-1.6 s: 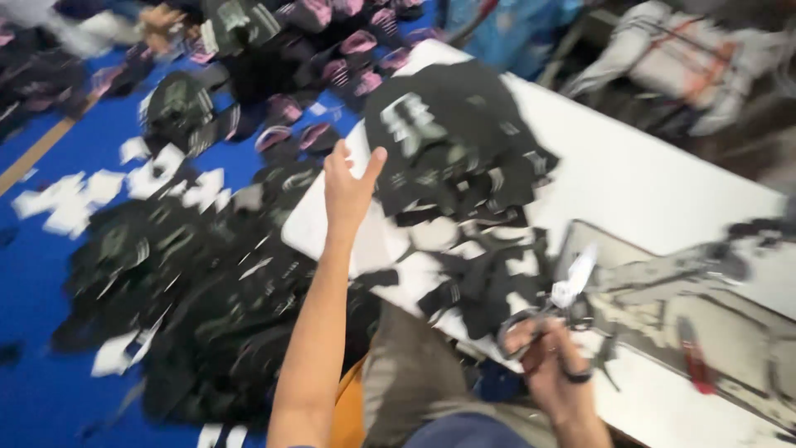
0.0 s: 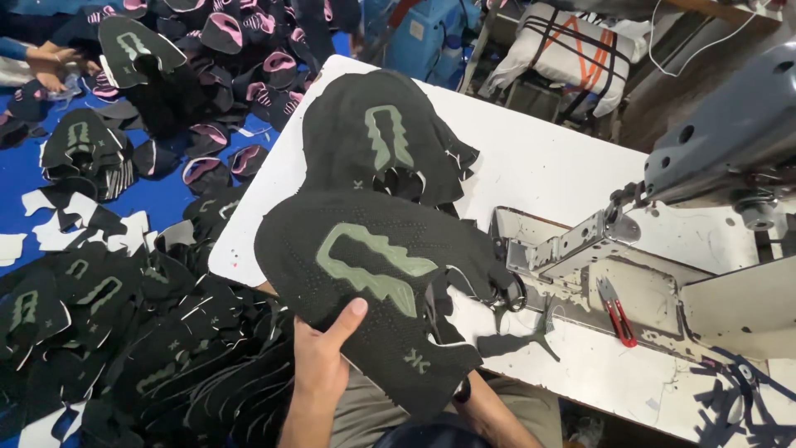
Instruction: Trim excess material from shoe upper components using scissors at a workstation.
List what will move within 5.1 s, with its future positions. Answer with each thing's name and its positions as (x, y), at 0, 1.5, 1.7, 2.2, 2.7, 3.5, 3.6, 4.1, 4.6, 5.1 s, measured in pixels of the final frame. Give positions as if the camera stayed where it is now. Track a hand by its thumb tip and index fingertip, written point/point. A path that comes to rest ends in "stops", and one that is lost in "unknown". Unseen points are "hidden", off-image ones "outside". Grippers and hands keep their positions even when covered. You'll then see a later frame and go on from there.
large black-handled scissors: (438, 339) (425, 333) (434, 332) (432, 331) (455, 336) (442, 352) (440, 348) (432, 352) (433, 348) (435, 338)
black shoe upper with green trim: (379, 276) (347, 267) (354, 267) (363, 269) (393, 285) (393, 284) (393, 282) (403, 297) (407, 301) (406, 295)
left hand: (360, 306)/(340, 272) (344, 302)/(323, 270) (353, 305)/(331, 273) (356, 306)/(330, 273) (383, 319)/(374, 290) (371, 300)/(369, 276) (374, 303)/(372, 282) (374, 290)/(361, 260) (386, 302)/(378, 273) (386, 300)/(377, 281)
right hand: (453, 437)/(445, 439) (431, 410)/(408, 389) (410, 397)/(405, 395) (419, 393)/(421, 400) (444, 383)/(442, 361) (438, 390)/(445, 398) (438, 388)/(446, 395) (429, 388)/(424, 391) (430, 386)/(434, 389) (426, 384)/(421, 383)

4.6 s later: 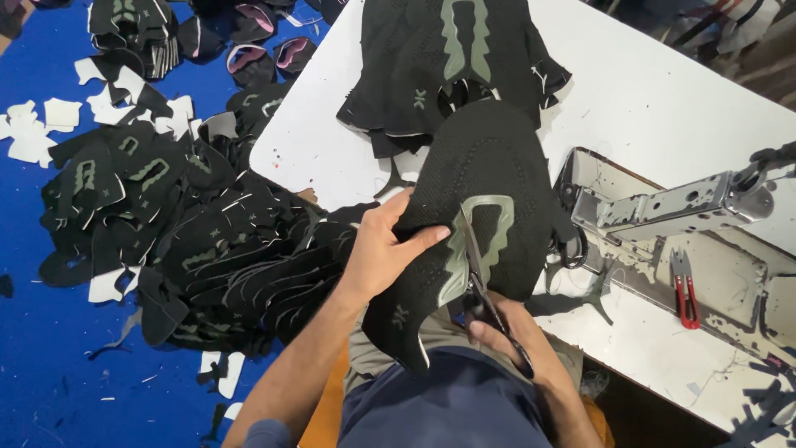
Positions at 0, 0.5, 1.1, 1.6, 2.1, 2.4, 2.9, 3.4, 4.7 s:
large black-handled scissors: (481, 289) (485, 279) (489, 273) (500, 229) (502, 265) (499, 263) (502, 215) (509, 205) (507, 225)
black shoe upper with green trim: (475, 236) (474, 229) (478, 226) (496, 213) (489, 233) (485, 235) (497, 229) (519, 220) (526, 229)
left hand: (445, 232)/(441, 199) (444, 230)/(438, 207) (444, 220)/(441, 195) (458, 234)/(453, 196) (452, 219)/(452, 189) (452, 228)/(456, 196) (463, 231)/(457, 183) (472, 237)/(468, 196) (459, 239)/(456, 204)
right hand: (472, 325)/(473, 328) (467, 322)/(460, 320) (482, 314)/(487, 321) (488, 295)/(491, 279) (489, 316)/(483, 296) (485, 309)/(480, 297) (477, 283)/(466, 272) (472, 290)/(462, 289) (487, 317)/(468, 310)

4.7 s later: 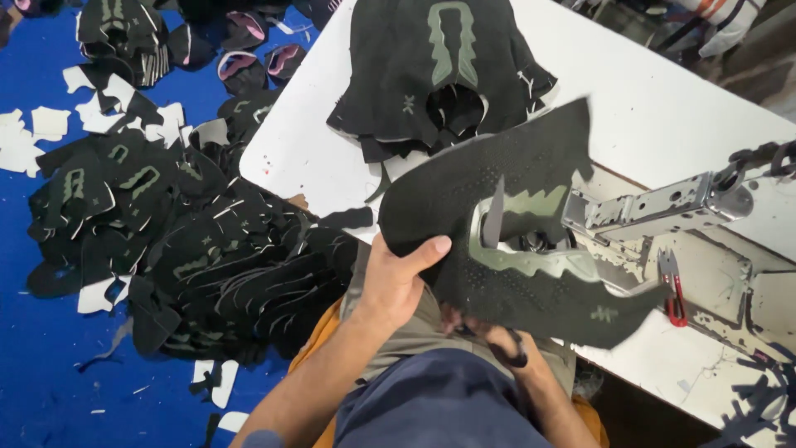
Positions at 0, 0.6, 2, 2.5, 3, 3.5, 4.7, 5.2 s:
large black-handled scissors: (491, 230) (477, 232) (492, 231) (488, 231) (488, 241) (487, 244) (499, 247) (506, 239)
black shoe upper with green trim: (510, 234) (497, 230) (494, 214) (479, 195) (474, 213) (477, 215) (488, 235) (493, 248)
left hand: (444, 246)/(440, 211) (436, 245)/(428, 208) (453, 239)/(447, 201) (450, 238)/(447, 214) (452, 239)/(447, 223) (447, 228)/(444, 207) (456, 244)/(459, 227) (461, 247)/(457, 223)
right hand: (475, 323)/(457, 317) (459, 323)/(453, 325) (472, 307)/(474, 288) (482, 306)/(484, 285) (480, 297)/(485, 273) (480, 295)/(486, 266) (492, 305)/(496, 282) (488, 302)/(492, 280)

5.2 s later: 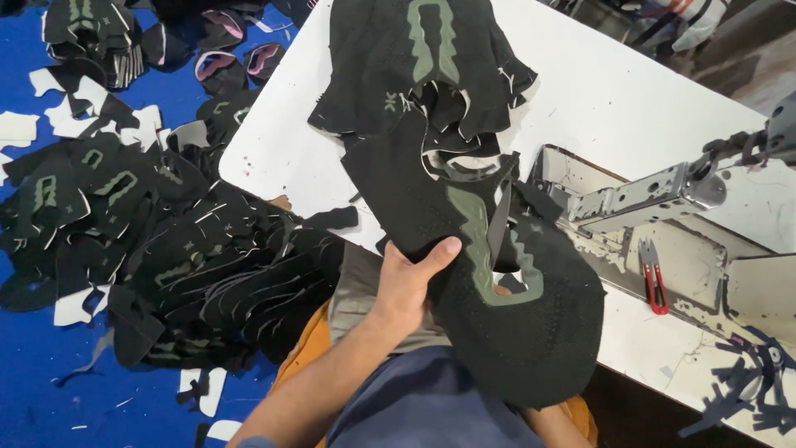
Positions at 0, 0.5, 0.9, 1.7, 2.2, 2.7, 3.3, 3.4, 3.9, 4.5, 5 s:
large black-handled scissors: (498, 239) (493, 255) (496, 257) (475, 262) (454, 239) (469, 217) (550, 237) (550, 242) (518, 223) (472, 252) (466, 252)
black shoe upper with green trim: (488, 246) (485, 255) (483, 268) (466, 290) (456, 275) (105, 149) (96, 210) stops
black shoe upper with green trim: (428, 45) (428, 45) (428, 45) (428, 45) (428, 45) (428, 45) (428, 45) (428, 45) (416, 24) (409, 176) (417, 174)
left hand: (456, 245)/(451, 222) (453, 246)/(451, 227) (456, 257)/(456, 234) (434, 264)/(432, 237) (424, 256)/(420, 220) (73, 177)/(1, 157) (346, 102)/(294, 69) (407, 72)/(357, 42) (419, 85)/(376, 43) (390, 215)/(374, 178) (394, 218)/(392, 198)
right hand: (480, 302)/(484, 280) (479, 295)/(481, 274) (477, 287)/(479, 267) (481, 281)/(483, 260) (489, 279)/(491, 255) (464, 265)/(482, 275) (525, 265)/(522, 286) (530, 273)/(525, 292) (503, 255)/(500, 275) (468, 340)/(448, 329) (461, 335)/(448, 330)

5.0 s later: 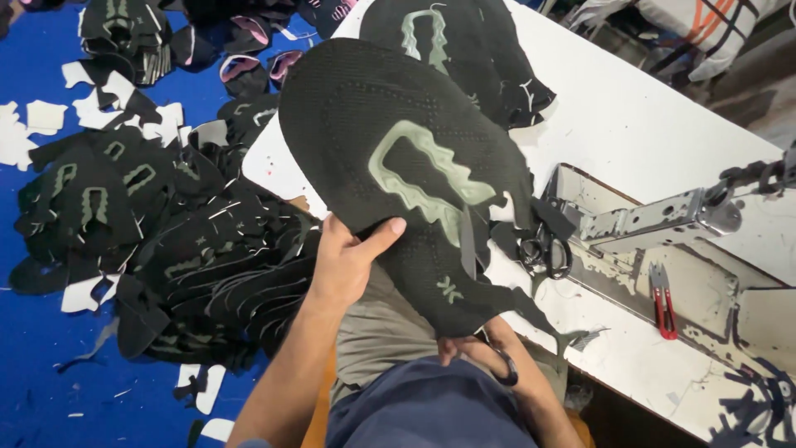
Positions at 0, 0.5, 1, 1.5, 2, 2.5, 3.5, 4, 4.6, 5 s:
large black-handled scissors: (470, 264) (483, 276) (472, 273) (481, 274) (489, 293) (482, 288) (471, 290) stops
black shoe upper with green trim: (425, 184) (430, 200) (416, 198) (425, 208) (444, 224) (443, 198) (448, 221) (466, 241) stops
left hand: (400, 226)/(398, 206) (420, 249)/(414, 225) (411, 240)/(407, 220) (419, 255)/(414, 226) (428, 265)/(428, 243) (417, 229)/(414, 210) (423, 235)/(423, 213) (434, 239)/(430, 212) (435, 236)/(425, 192) (436, 234)/(425, 192)
right hand: (461, 347)/(448, 342) (447, 341)/(438, 331) (471, 353)/(458, 337) (450, 329)/(447, 335) (472, 329)/(466, 316) (472, 339)/(469, 337) (462, 330)/(469, 342) (467, 335)/(461, 336) stops

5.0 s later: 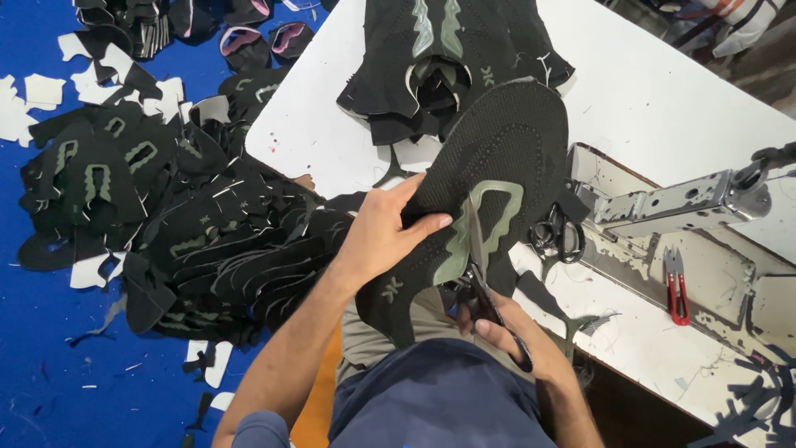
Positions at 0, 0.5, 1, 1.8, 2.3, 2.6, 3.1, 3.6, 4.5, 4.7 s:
large black-handled scissors: (478, 276) (481, 275) (496, 271) (493, 273) (486, 253) (474, 268) (479, 263) (491, 251) (496, 261) (494, 262)
black shoe upper with green trim: (475, 224) (477, 220) (484, 223) (479, 230) (472, 203) (454, 220) (462, 224) (472, 218) (486, 238) (478, 240)
left hand: (448, 219)/(438, 175) (447, 221)/(443, 180) (457, 218)/(451, 183) (451, 224)/(452, 199) (448, 203)/(436, 170) (424, 198)/(406, 143) (438, 213)/(432, 159) (443, 221)/(445, 189) (453, 221)/(454, 200) (453, 221)/(454, 198)
right hand: (481, 324)/(464, 319) (475, 320)/(466, 319) (468, 309)/(460, 297) (485, 319)/(482, 328) (466, 294)/(461, 305) (476, 316)/(454, 312) (462, 309)/(456, 302) (472, 307)/(461, 289) (481, 308)/(474, 275) (481, 305)/(475, 295)

